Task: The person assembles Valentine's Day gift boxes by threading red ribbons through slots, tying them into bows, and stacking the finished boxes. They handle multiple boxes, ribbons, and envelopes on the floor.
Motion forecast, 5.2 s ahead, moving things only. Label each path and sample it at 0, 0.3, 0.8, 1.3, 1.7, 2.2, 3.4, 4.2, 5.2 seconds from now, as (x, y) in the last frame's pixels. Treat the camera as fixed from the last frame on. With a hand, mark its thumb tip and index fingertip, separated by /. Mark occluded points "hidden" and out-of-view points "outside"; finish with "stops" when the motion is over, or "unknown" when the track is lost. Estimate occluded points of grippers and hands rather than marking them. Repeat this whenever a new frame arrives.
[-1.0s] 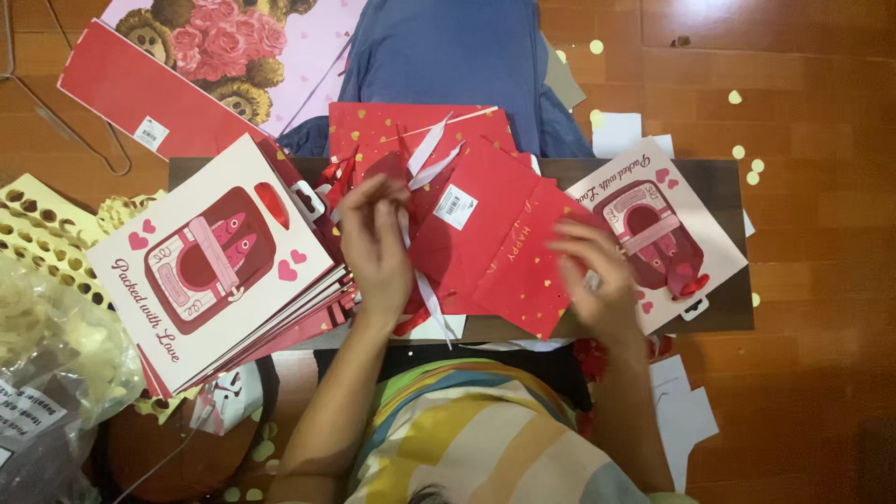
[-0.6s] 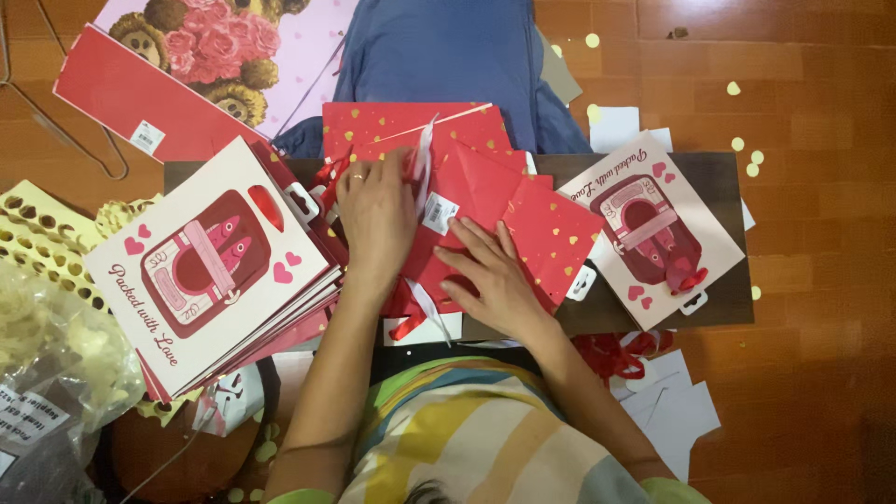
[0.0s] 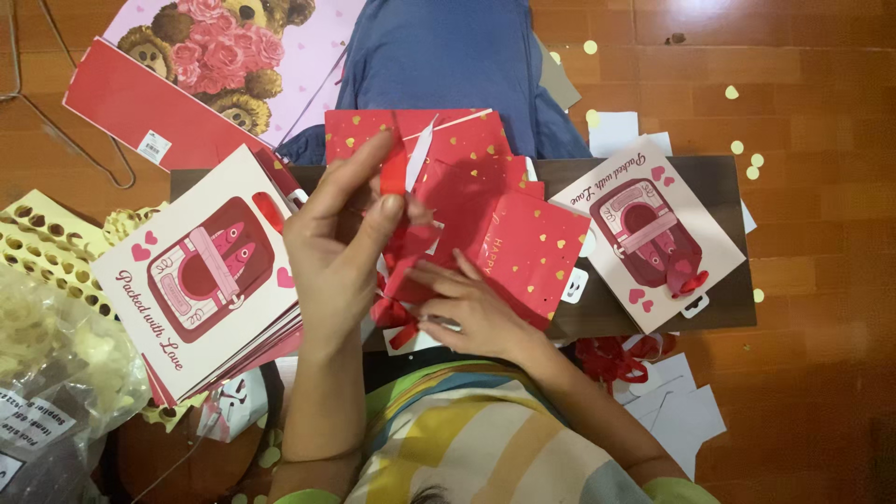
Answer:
red satin ribbon: (395, 203) (439, 187) (485, 203) (535, 202) (549, 221) (558, 233) (526, 273) (536, 262) (535, 232)
left hand: (400, 200)/(384, 143) (439, 214)/(422, 128) (477, 175)/(493, 142) (541, 224)/(554, 203) (559, 242)/(556, 238) (556, 249)/(554, 244) (528, 224)/(537, 219) (537, 226)/(534, 203) (582, 302)/(587, 271)
right hand: (424, 326)/(419, 315) (407, 332)/(394, 321) (536, 294)/(513, 255) (547, 317)/(518, 354) (592, 252)/(597, 232) (586, 246)/(590, 227) (572, 241)/(568, 226) (539, 295)/(549, 278) (572, 307)/(581, 290)

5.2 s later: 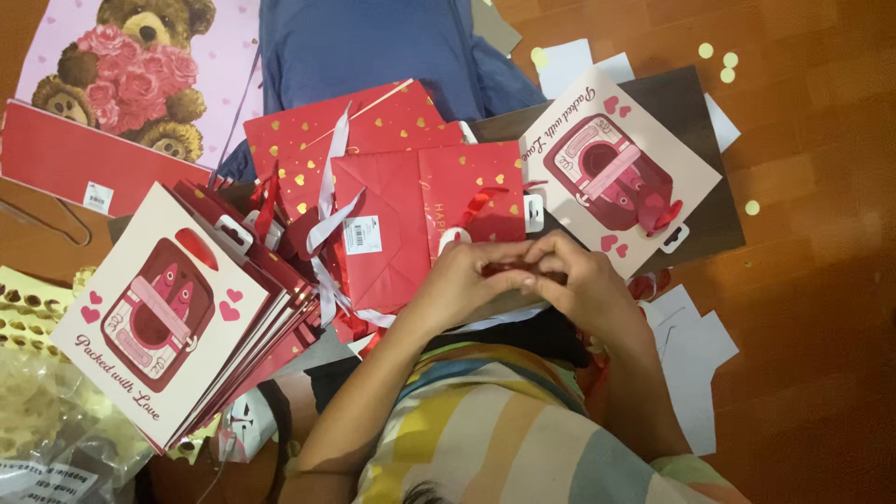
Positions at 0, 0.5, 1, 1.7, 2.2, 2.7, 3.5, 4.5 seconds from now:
red satin ribbon: (476, 213) (482, 216) (488, 209) (490, 221) (476, 232) (490, 233) (526, 246) (520, 230)
left hand: (530, 280)/(534, 245) (501, 255)/(502, 245) (499, 246)/(499, 240) (487, 240)/(483, 225) (449, 228)/(454, 220) (499, 264)/(467, 235) (514, 274)/(480, 228) (491, 255)/(477, 246)
right hand: (529, 283)/(537, 264) (537, 244)/(538, 240) (549, 227)/(544, 212) (521, 257)/(513, 251) (558, 246)/(558, 243) (621, 218)/(610, 220) (569, 216)/(562, 204) (535, 239)/(533, 220)

